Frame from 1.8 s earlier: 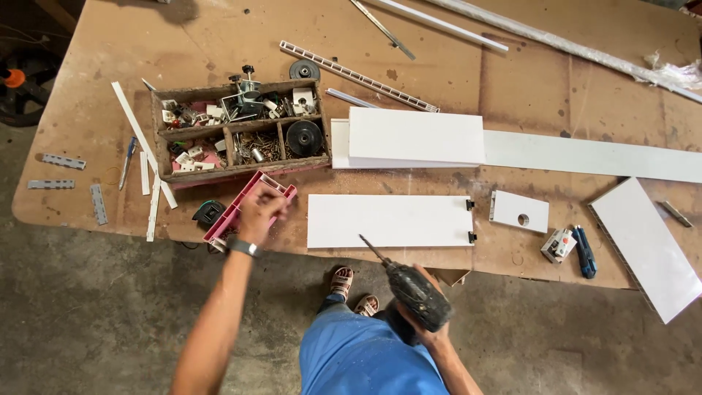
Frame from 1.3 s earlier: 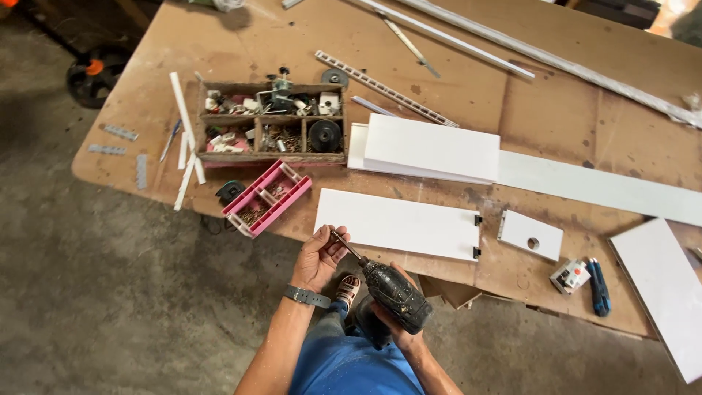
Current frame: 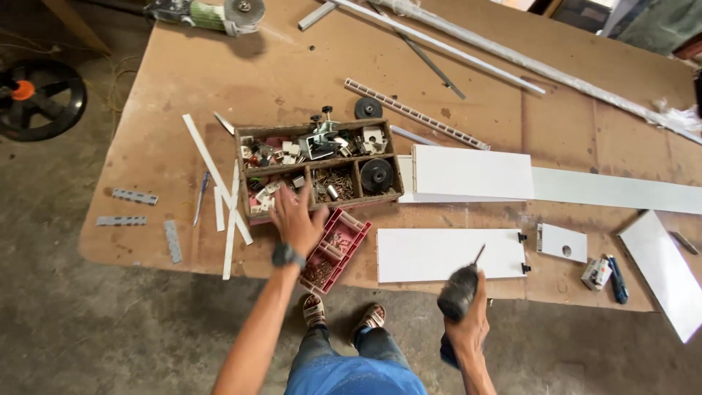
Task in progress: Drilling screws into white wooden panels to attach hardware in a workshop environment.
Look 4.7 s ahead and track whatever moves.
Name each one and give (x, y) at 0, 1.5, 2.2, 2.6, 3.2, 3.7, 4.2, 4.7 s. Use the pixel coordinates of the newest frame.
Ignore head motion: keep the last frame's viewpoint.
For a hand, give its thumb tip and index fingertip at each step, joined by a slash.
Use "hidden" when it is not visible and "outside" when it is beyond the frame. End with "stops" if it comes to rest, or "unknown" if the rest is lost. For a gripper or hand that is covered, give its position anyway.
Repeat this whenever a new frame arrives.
black cordless drill: (458, 294) (494, 309) (503, 290) (534, 342) (530, 323) (476, 298) (444, 260) (435, 253)
metal clamp with black knobs: (320, 137) (287, 99) (273, 123) stops
small black hardware clip: hidden hidden (322, 127) (319, 167) (380, 254) (386, 251) stops
small screw: (483, 248) (514, 256) (514, 226) (522, 272) (509, 252) (415, 255) (388, 244) (382, 246)
left hand: (324, 206)/(306, 181) (294, 108)/(290, 85) (326, 127)/(321, 120) (313, 156)/(317, 161) (384, 252)/(378, 251) (395, 253)/(381, 255) stops
right hand: (450, 312)/(482, 274) (481, 318)/(523, 291) (486, 291)/(531, 269) (518, 346)/(552, 313) (511, 327)/(549, 292) (462, 313)/(470, 267) (434, 280)/(430, 258) (429, 272)/(423, 255)

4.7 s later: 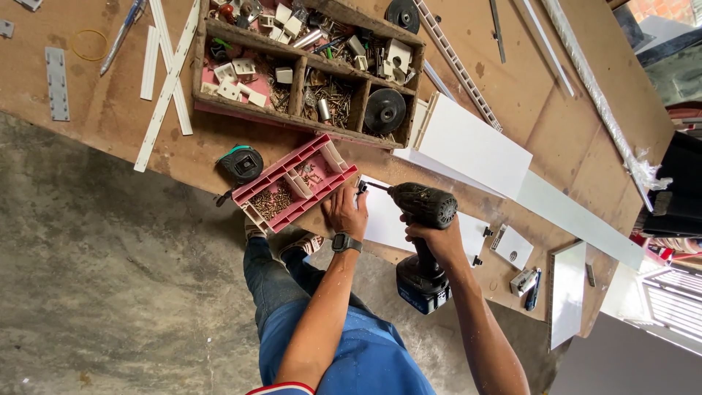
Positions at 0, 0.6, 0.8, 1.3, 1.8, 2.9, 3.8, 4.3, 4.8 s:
black cordless drill: (423, 213) (424, 206) (423, 205) (419, 203) (415, 204) (409, 194) (404, 186) (403, 186) (464, 223)
right hand: (408, 230)/(408, 209) (411, 226)/(408, 205) (411, 224)/(408, 205) (406, 222)/(405, 206) (406, 223)/(404, 210) (403, 210)/(405, 198) (402, 203)/(404, 189) (403, 206)/(403, 189) (442, 243)/(465, 190)

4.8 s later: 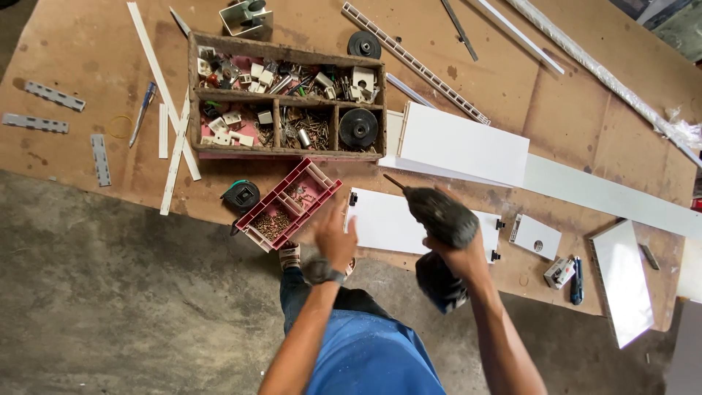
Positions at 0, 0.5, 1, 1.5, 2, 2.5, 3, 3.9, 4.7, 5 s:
black cordless drill: (441, 222) (447, 276) (432, 286) (412, 287) (402, 293) (393, 233) (391, 219) (378, 207) stops
small screw: hidden hidden hidden (353, 223) (346, 241) (349, 199) (350, 198) hidden hidden hidden
left hand: (351, 212)/(343, 199) (304, 184)/(302, 189) (316, 187)/(318, 183) (347, 217)/(351, 225) (344, 232)/(348, 240) (352, 204)/(356, 198) (350, 203)/(355, 199) (348, 187)/(341, 195) (346, 203)/(338, 189) (347, 204)/(344, 191)
right hand: (423, 244)/(436, 190) (423, 290)/(449, 245) (409, 300)/(437, 258) (391, 302)/(415, 258) (392, 309)/(401, 262) (383, 250)/(391, 209) (387, 237)/(385, 200) (380, 225)/(382, 195) (381, 223)/(386, 213) (382, 225)/(385, 215)

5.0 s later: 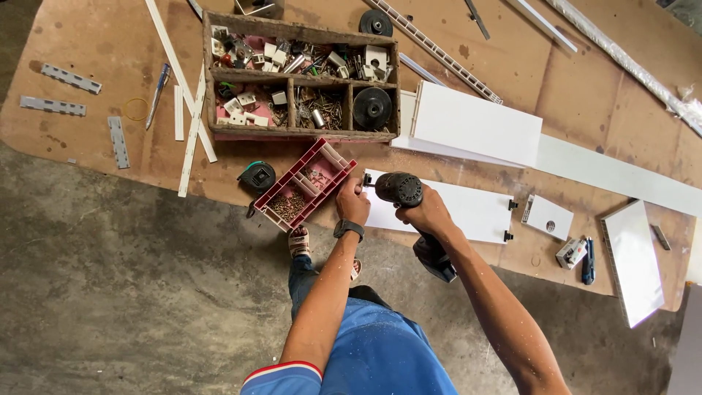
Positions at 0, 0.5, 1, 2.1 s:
black cordless drill: (401, 194) (441, 217) (444, 262) (441, 270)
left hand: (363, 193)/(359, 180) (365, 195)/(361, 185) (366, 195)/(361, 173) (334, 100)/(342, 91)
right hand: (401, 211)/(403, 202) (426, 237)/(440, 191) (420, 269)/(454, 240) (421, 270)/(455, 248)

